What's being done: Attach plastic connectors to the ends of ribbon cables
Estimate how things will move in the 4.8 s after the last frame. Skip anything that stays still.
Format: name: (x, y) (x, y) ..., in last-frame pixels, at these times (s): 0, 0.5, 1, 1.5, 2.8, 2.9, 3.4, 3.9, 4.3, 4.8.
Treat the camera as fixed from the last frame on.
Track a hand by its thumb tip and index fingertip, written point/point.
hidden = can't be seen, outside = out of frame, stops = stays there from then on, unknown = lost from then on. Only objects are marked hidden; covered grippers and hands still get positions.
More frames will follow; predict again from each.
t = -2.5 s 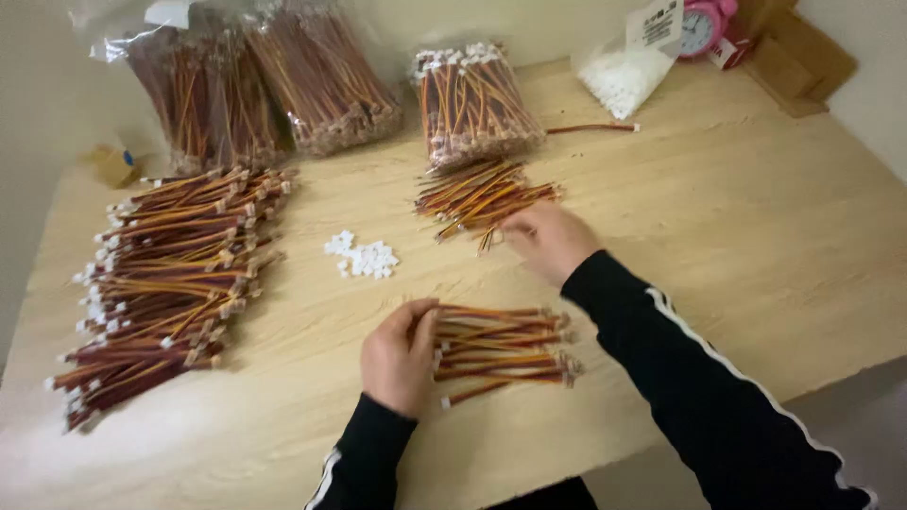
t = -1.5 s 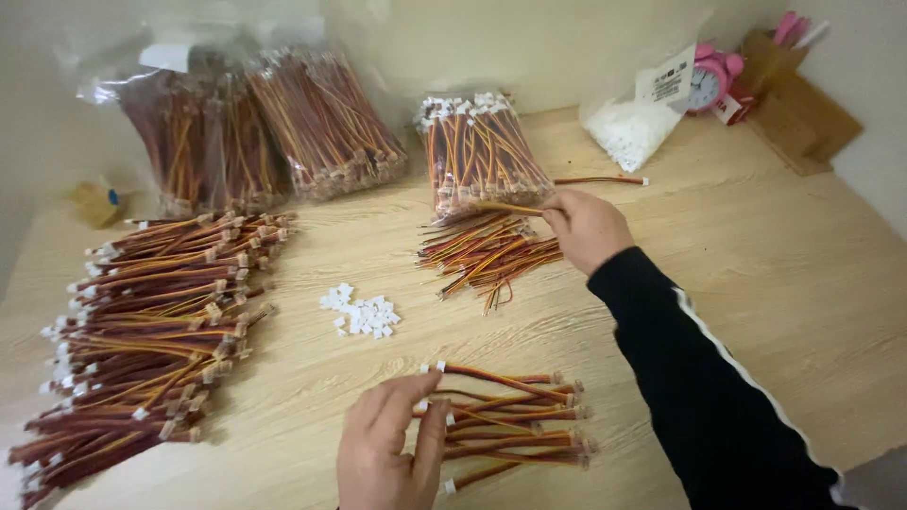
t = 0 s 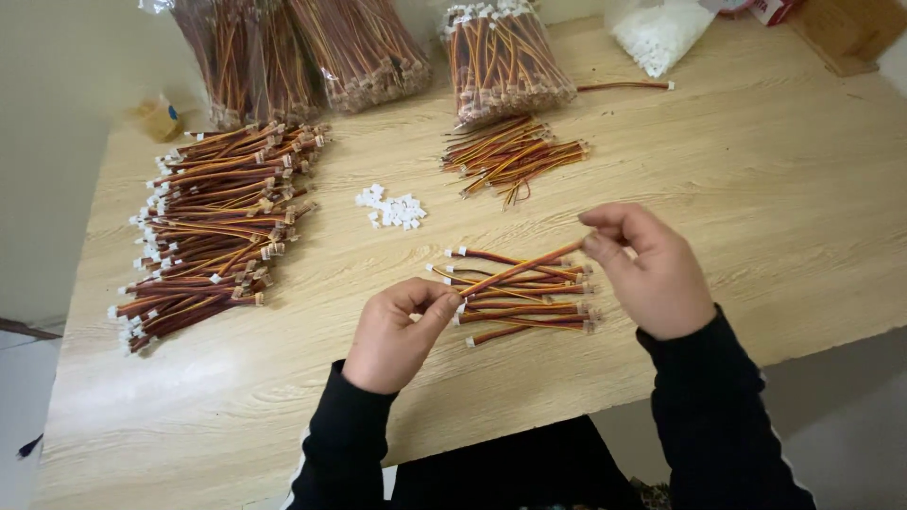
red-orange-brown ribbon cable: (522, 268) (559, 287) (541, 288) (550, 266) (570, 290) (570, 292) (579, 293) stops
left hand: (455, 298)/(459, 300) (482, 300)/(484, 303) (476, 295)/(474, 299) (376, 232)/(374, 217) (476, 279)/(486, 268) (476, 279)/(486, 269) (477, 283)/(485, 273) (475, 283)/(487, 274) (478, 282)/(487, 273) (476, 281)/(480, 268)
right hand: (587, 241)/(587, 218) (494, 289)/(496, 297) (489, 292)/(489, 298) (498, 266)/(494, 271) (522, 290)/(522, 301) (521, 288)/(523, 301) (518, 283)/(522, 296) (517, 281)/(528, 295) stops

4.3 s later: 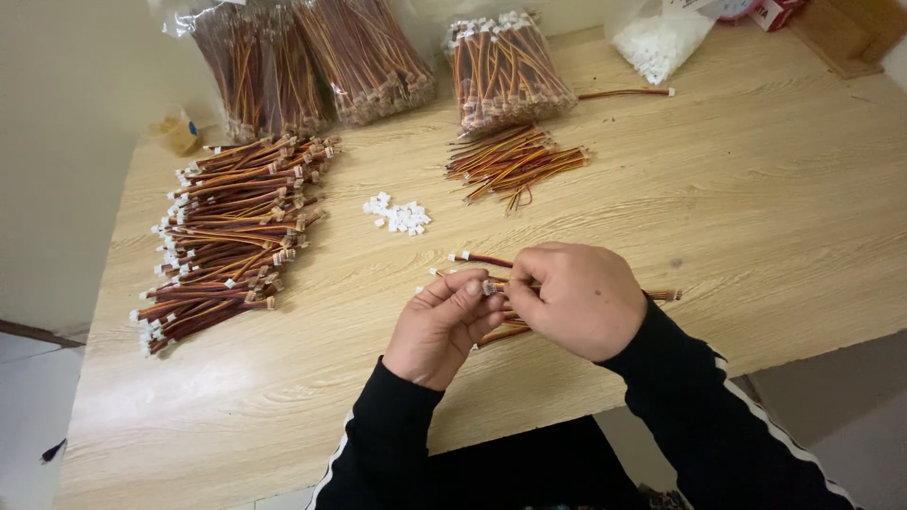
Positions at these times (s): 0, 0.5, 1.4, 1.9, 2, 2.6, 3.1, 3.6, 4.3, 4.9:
red-orange-brown ribbon cable: (584, 290) (581, 291) (582, 292) (583, 293) (580, 289) (567, 283) (559, 276) (557, 262) (523, 268) (523, 268)
small white plastic connector: (488, 288) (486, 283) (489, 281) (488, 282) (488, 280) (482, 276) (484, 271) (486, 259) (465, 255) (465, 255)
red-orange-brown ribbon cable: hidden hidden hidden hidden hidden hidden hidden hidden (542, 173) (521, 165)
left hand: (477, 285)/(487, 276) (475, 284)/(479, 271) (479, 285)/(483, 271) (480, 286)/(484, 273) (480, 285)/(484, 274) (477, 277)/(481, 268) (480, 271)/(486, 263) (478, 262)/(483, 253) (467, 263)/(464, 252) (505, 254)/(460, 199)
right hand: (509, 284)/(525, 297) (514, 281)/(524, 292) (511, 281)/(519, 288) (512, 282)/(520, 291) (509, 281)/(518, 289) (499, 276)/(509, 282) (502, 273)/(507, 279) (494, 251)/(505, 263) (580, 162)/(577, 165) (579, 154)/(568, 150)

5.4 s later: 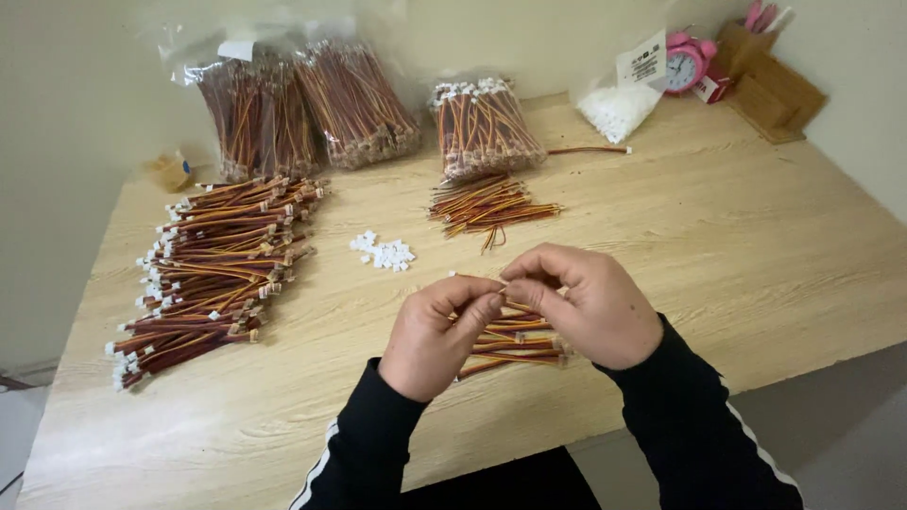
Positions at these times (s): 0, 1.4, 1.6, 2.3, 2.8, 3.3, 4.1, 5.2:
red-orange-brown ribbon cable: (513, 288) (498, 280) (499, 285) (501, 282) (534, 282) (533, 287) (525, 284) (509, 284)
left hand: (500, 296)/(507, 290) (502, 283)/(508, 283) (492, 287)/(497, 292) (440, 306)/(448, 313) (467, 303)/(471, 306) (462, 298)/(468, 301) (468, 286)/(470, 284) (366, 269)/(359, 257)
right hand: (509, 284)/(504, 279) (493, 273)/(494, 274) (501, 272)/(507, 282) (555, 246)/(558, 260) (483, 293)/(489, 300) (480, 295)/(482, 302) (479, 285)/(480, 296) (467, 285)/(467, 292)

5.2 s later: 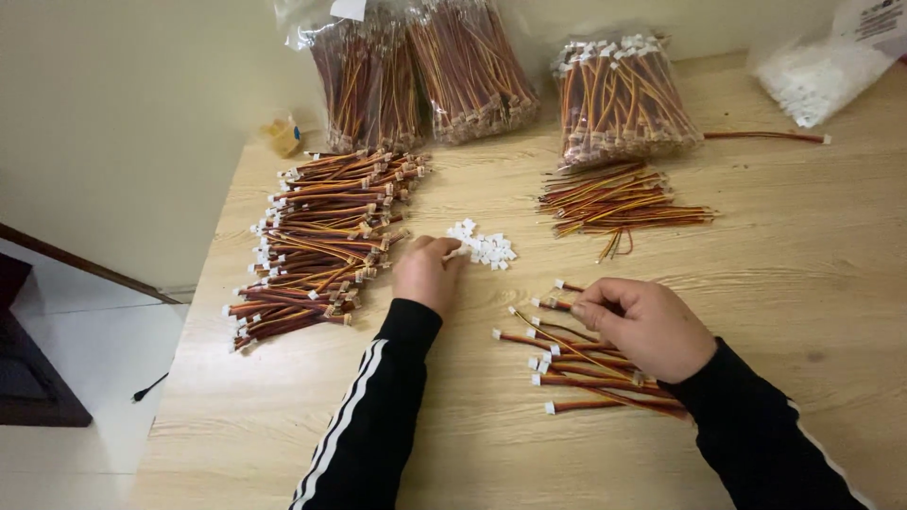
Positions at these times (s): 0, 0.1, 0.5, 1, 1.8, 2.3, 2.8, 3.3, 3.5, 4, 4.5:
red-orange-brown ribbon cable: (638, 317) (640, 315) (637, 312) (649, 341) (692, 355) (688, 357) (694, 357) (694, 358) (699, 359) (697, 362) (698, 369)
small white plastic connector: hidden hidden hidden (552, 312) (567, 325) (565, 331) (569, 331) stops
left hand: (463, 261)/(457, 246) (469, 258)/(462, 245) (451, 249)/(443, 245) (541, 303)/(560, 302) (552, 313)/(570, 306) (550, 325)/(567, 322) (554, 324)/(569, 318) (552, 328)/(565, 321) (551, 327)/(562, 318) (555, 325)/(562, 317) (564, 331)/(567, 320)
right hand: (582, 309)/(581, 317) (583, 309)/(581, 318) (585, 312)/(583, 323) (595, 337)/(596, 345) (614, 339)/(619, 348) (613, 352)/(621, 359) (615, 348)/(625, 359) (612, 350)/(622, 361) (611, 350)/(622, 359) (611, 352)/(618, 363) (615, 351)/(618, 352)

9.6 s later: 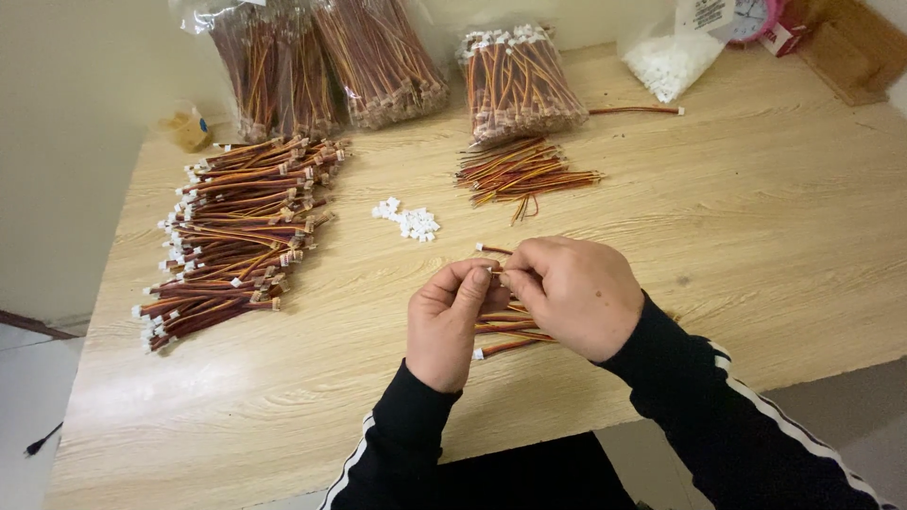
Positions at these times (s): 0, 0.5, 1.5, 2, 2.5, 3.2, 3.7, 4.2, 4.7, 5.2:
red-orange-brown ribbon cable: (585, 295) (579, 283) (575, 287) (578, 292) (578, 289) (575, 279) (580, 276) (572, 283) (577, 276) (576, 275)

